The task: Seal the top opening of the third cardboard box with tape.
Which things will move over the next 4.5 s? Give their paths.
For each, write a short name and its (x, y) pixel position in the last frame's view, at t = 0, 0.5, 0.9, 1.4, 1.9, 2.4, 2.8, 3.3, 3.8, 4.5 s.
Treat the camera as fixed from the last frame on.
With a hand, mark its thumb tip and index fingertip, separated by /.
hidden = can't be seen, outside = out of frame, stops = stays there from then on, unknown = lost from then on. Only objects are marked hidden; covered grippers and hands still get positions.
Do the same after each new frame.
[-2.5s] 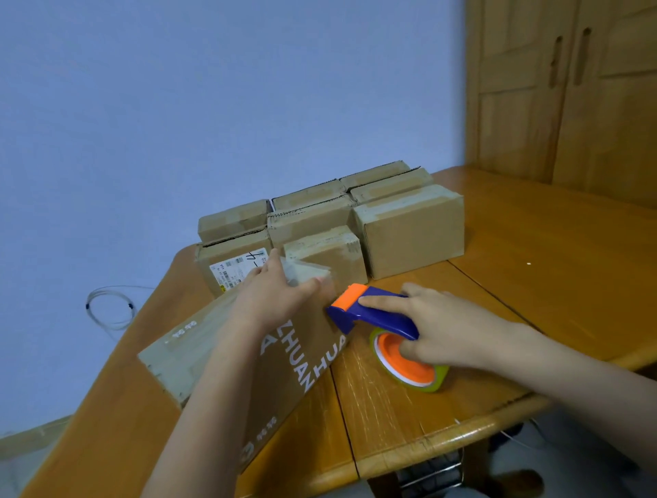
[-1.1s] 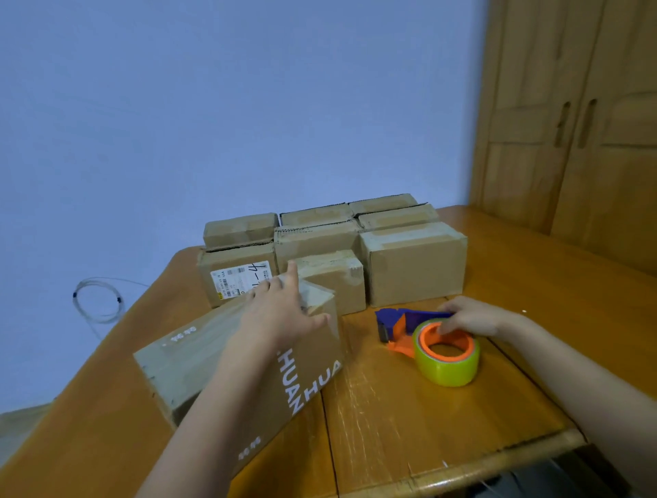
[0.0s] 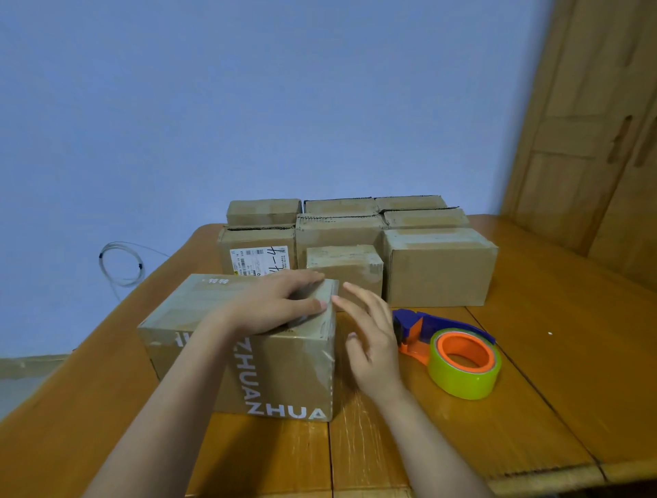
right hand: (352, 330)/(334, 290) (351, 339)/(334, 304) (340, 281)/(336, 271) (338, 282)/(330, 281) (342, 305)/(332, 280) (337, 343)/(327, 315) (333, 357)/(329, 323) (324, 342)/(324, 342) (327, 320)/(328, 327) (321, 331)/(319, 328)

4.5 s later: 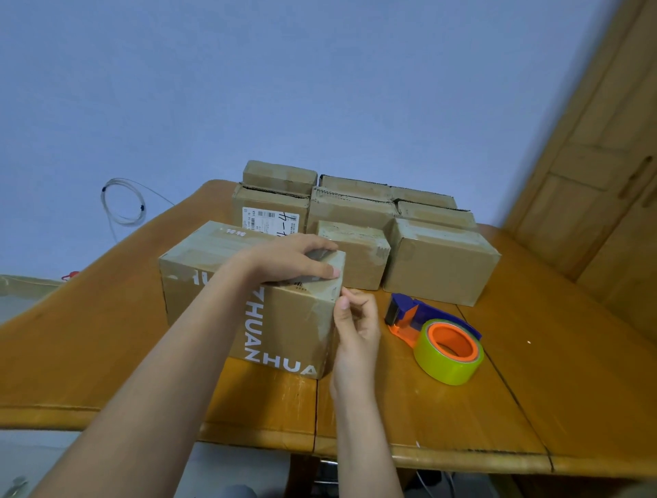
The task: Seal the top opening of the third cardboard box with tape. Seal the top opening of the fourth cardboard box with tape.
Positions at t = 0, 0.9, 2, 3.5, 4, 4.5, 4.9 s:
cardboard box with white ZHUAN lettering: (254, 299) (251, 298) (252, 301) (242, 248) (241, 236) stops
left hand: (341, 269)/(342, 244) (325, 261)/(330, 241) (285, 298)/(289, 233) (283, 204)/(266, 200) (359, 191)/(359, 178) (425, 200)/(425, 190) (433, 219)/(420, 210)
right hand: (338, 292)/(331, 291) (317, 275)/(337, 243) (325, 247)/(314, 249) (280, 214)/(286, 192) (422, 184)/(415, 177) (458, 206)/(452, 188) (439, 227)/(435, 205)

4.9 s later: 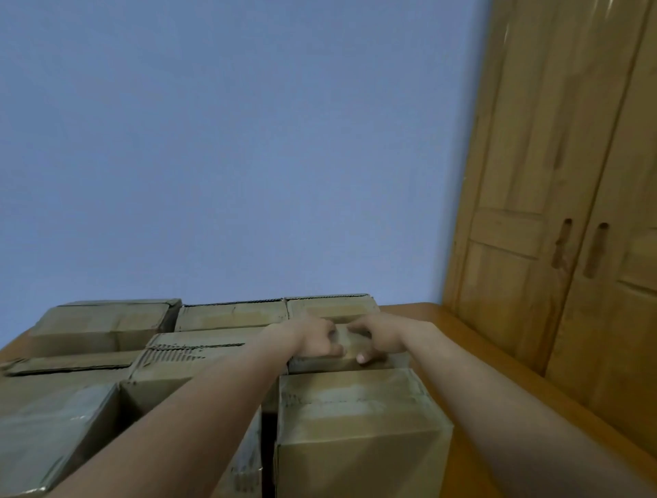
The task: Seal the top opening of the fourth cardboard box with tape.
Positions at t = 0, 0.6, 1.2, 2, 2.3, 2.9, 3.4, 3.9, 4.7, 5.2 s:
plain brown cardboard box: (347, 351) (348, 353) (365, 291) hidden hidden outside hidden hidden hidden hidden
left hand: (345, 350)/(330, 331) (341, 363)/(328, 339) (361, 295)/(352, 244) unknown
right hand: (356, 359)/(348, 320) (363, 365)/(357, 339) (382, 288)/(374, 242) outside/(122, 452) unknown

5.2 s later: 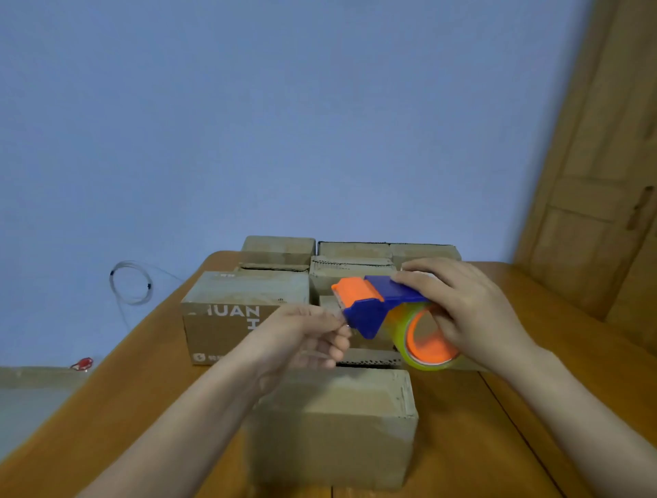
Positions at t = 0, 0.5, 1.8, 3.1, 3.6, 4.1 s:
blue and orange tape dispenser with tape roll: (402, 316) (458, 339) (474, 378) (464, 404) (454, 413) (428, 423)
plain brown cardboard box: (332, 419) (332, 419) (332, 419) (332, 419) (327, 418) (302, 418)
left hand: (341, 321)/(347, 340) (278, 325)/(265, 346) (212, 347)/(199, 368) (239, 358)/(238, 339) (308, 376)/(260, 312) (369, 364)/(365, 314)
right hand: (434, 297)/(397, 271) (492, 334)/(445, 295) (499, 382)/(458, 337) (502, 430)/(456, 367) (482, 443)/(450, 376) (455, 441)/(427, 377)

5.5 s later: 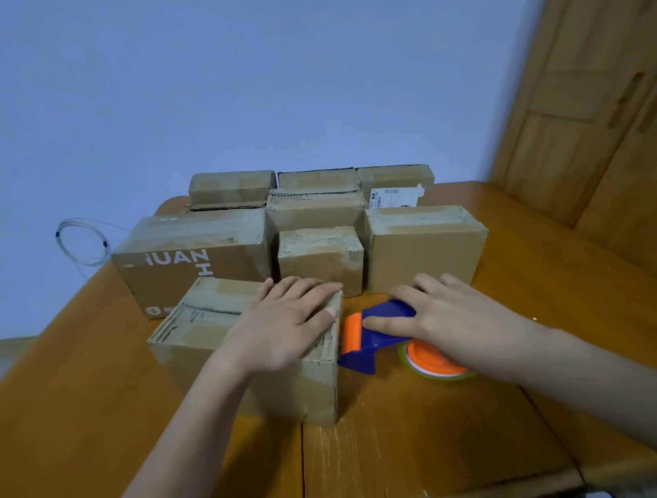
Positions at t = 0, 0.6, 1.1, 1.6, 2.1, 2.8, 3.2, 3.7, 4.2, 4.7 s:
blue and orange tape dispenser with tape roll: (406, 339) (385, 311) (418, 285) (364, 285) (366, 275) (370, 215) (369, 195) (357, 199) stops
plain brown cardboard box: (251, 349) (242, 353) (242, 353) (258, 362) (299, 371) (322, 307) stops
left hand: (332, 307)/(345, 277) (326, 302)/(334, 275) (323, 293)/(329, 270) (325, 272)/(311, 243) (316, 271)/(274, 298) (301, 176)/(312, 187) (303, 157)/(310, 176) (310, 161)/(314, 182) (299, 177)/(307, 187) (280, 162)/(298, 190)
right hand: (405, 328)/(353, 309) (400, 319)/(364, 304) (434, 275)/(393, 238) (385, 289)/(366, 243) (383, 295)/(376, 240) (387, 221)/(369, 170) (396, 202)/(365, 149) (385, 208)/(348, 153) (386, 206)/(351, 151) (392, 205)/(352, 148)

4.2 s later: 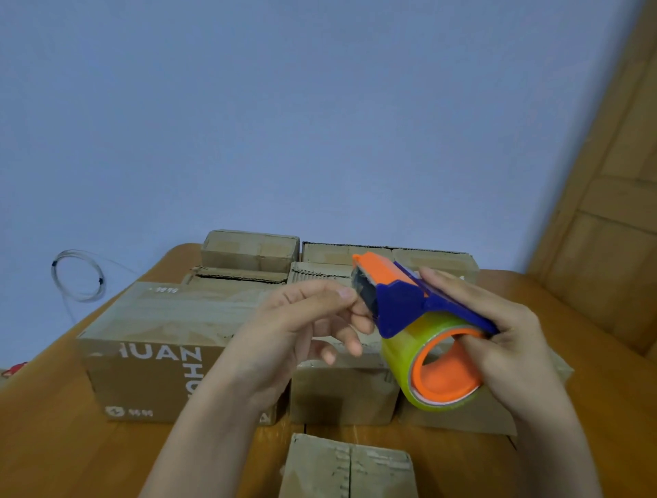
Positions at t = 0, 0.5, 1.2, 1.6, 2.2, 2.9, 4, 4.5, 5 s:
blue and orange tape dispenser with tape roll: (423, 331) (428, 327) (422, 325) (415, 327) (420, 324) (407, 327) (482, 411) (577, 465) (581, 466)
left hand: (353, 298)/(365, 319) (327, 269)/(348, 316) (351, 274)/(388, 310) (337, 233)/(364, 323) (356, 295)/(358, 336) (336, 317)/(344, 341) (367, 421)/(376, 433) (207, 401)/(208, 442) (261, 394)/(242, 429)
right hand: (459, 340)/(427, 267) (469, 341)/(432, 266) (461, 341)/(426, 268) (455, 340)/(412, 266) (458, 334)/(419, 263) (448, 337)/(403, 268) (534, 379)/(445, 327) (606, 433)/(534, 400) (605, 465)/(544, 411)

